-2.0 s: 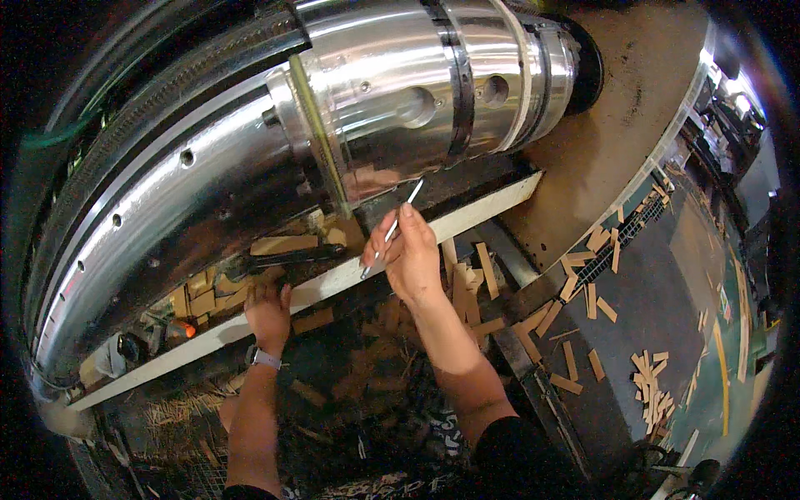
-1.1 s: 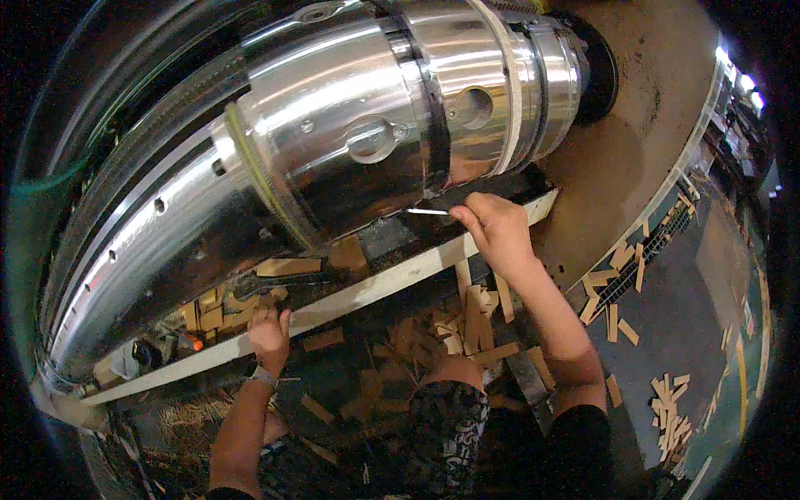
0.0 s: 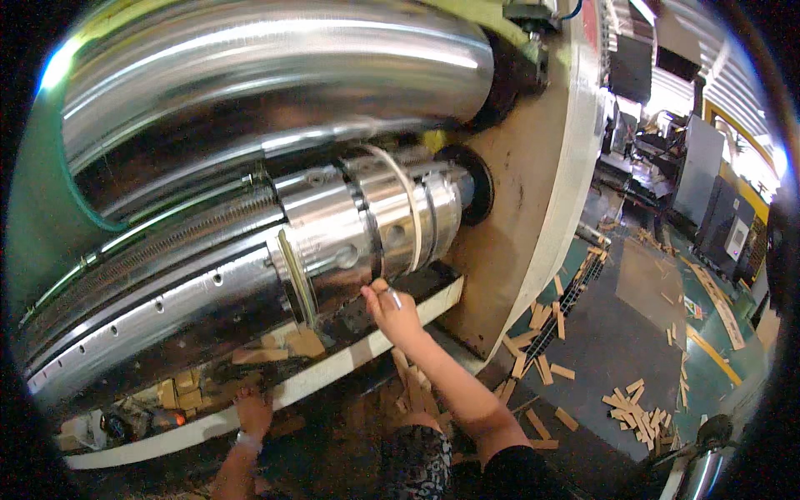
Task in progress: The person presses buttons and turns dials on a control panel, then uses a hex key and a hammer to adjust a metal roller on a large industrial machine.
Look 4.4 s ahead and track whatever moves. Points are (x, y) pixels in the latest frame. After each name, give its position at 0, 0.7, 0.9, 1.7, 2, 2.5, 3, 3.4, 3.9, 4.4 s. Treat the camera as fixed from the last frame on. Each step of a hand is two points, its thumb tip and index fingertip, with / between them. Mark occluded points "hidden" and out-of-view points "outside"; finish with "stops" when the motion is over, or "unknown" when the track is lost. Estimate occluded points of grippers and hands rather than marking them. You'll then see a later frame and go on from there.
silver L-shaped hex key: (391, 295) (399, 300) (399, 296) (402, 281) (409, 292) (406, 290) (400, 300) (406, 321) (366, 319) (360, 316)
left hand: (272, 396)/(261, 384) (404, 313)/(392, 299) (408, 292)/(393, 286) (395, 290)/(406, 275) (401, 287)/(397, 284) (401, 285)/(398, 286) (397, 301)/(397, 290) (312, 381)/(306, 367) (297, 377)/(280, 372) (303, 372)/(289, 373)
right hand: (364, 292)/(375, 298) (371, 307)/(377, 307) (372, 303)/(378, 300) (374, 297)/(380, 289) (373, 301)/(378, 293) (375, 304)/(378, 292) (386, 300)/(384, 293) (402, 315)/(398, 313) (375, 300)/(365, 305) (373, 301)/(355, 309)

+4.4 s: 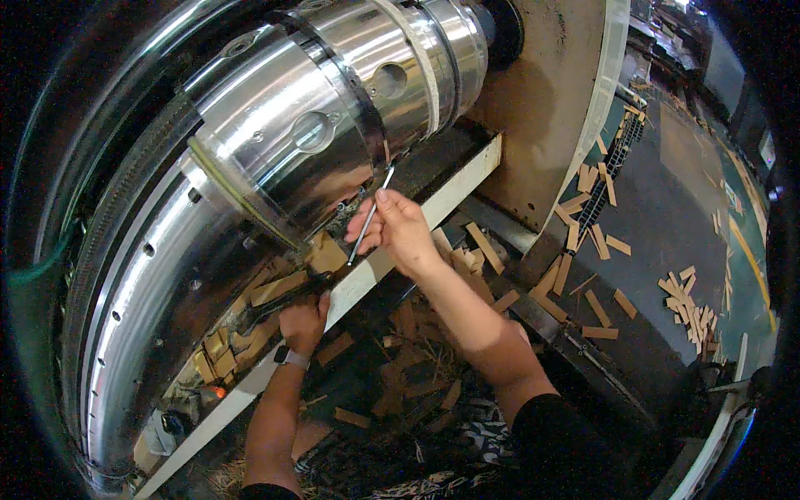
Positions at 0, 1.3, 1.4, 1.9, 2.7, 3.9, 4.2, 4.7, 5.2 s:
silver L-shaped hex key: (371, 215) (397, 209) (402, 210) (426, 176) (467, 146) (451, 142) (454, 146) (454, 139) (450, 139)
right hand: (383, 189)/(363, 206) (405, 199)/(397, 230) (408, 196)/(406, 235) (427, 172)/(442, 183) (449, 143)/(465, 167) (419, 142)/(426, 146) (410, 141)/(437, 162) (428, 146)/(436, 145) (462, 131)/(461, 113)

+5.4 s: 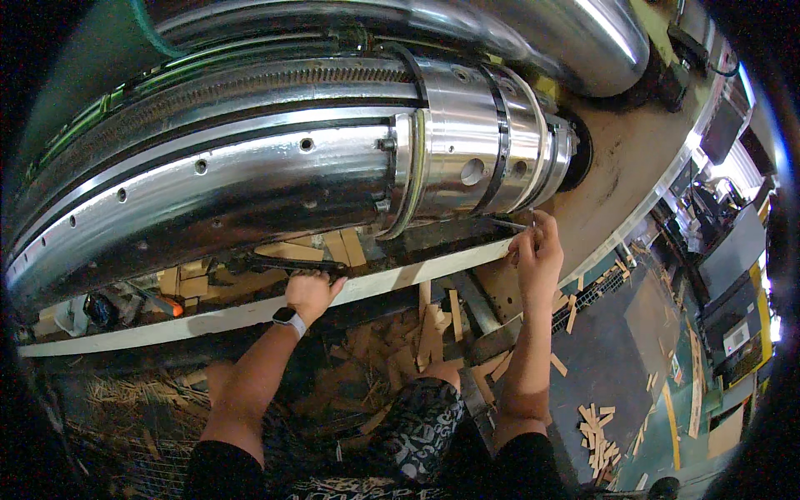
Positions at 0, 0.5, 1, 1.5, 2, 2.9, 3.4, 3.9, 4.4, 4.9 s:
silver L-shaped hex key: (515, 226) (505, 228) (508, 233) (518, 237) (447, 256) (436, 249) (473, 229) (483, 241) (450, 249) (451, 246)
right hand: (528, 232)/(529, 218) (522, 233)/(523, 230) (531, 241)/(524, 222) (514, 232)/(510, 227) (462, 237)/(451, 240) (465, 222)/(444, 229) (477, 233)/(477, 230) (484, 250)/(474, 246) (465, 235)/(456, 236) (469, 229)/(459, 234)

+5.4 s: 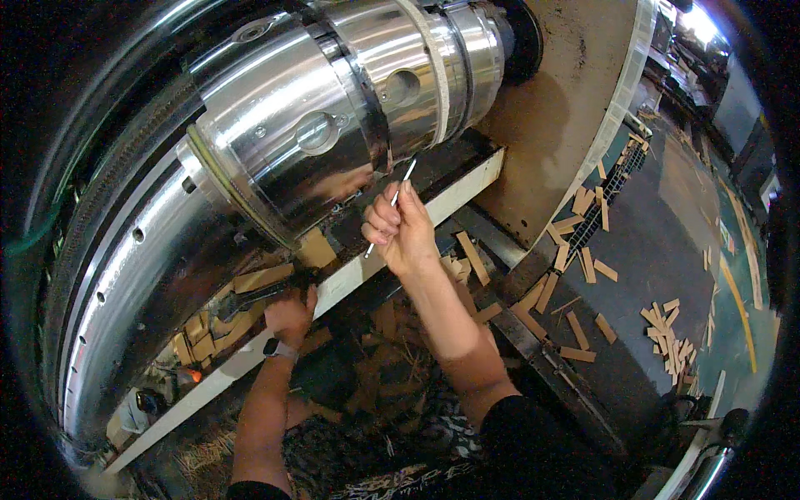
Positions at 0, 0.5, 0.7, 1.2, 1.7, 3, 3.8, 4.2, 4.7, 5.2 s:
silver L-shaped hex key: (392, 204) (424, 191) (441, 168) (482, 146) (467, 152) (465, 136) hidden hidden hidden (458, 159)
left hand: (313, 286)/(298, 290) (304, 298)/(290, 304) (308, 295)/(293, 303) (312, 289)/(296, 299) (373, 286)/(364, 262) (469, 126)/(477, 137) (475, 159)/(434, 151) (480, 141)/(438, 139) (459, 118)/(449, 124) (465, 169)/(468, 161)
right hand: (412, 180)/(396, 194) (430, 190)/(435, 218) (449, 169)/(464, 178) (472, 152)/(464, 154) (440, 149)/(441, 152) (430, 158)/(428, 155) (414, 168)/(417, 174) (420, 157)/(422, 163) (426, 169)/(427, 164) (427, 171)/(423, 165)

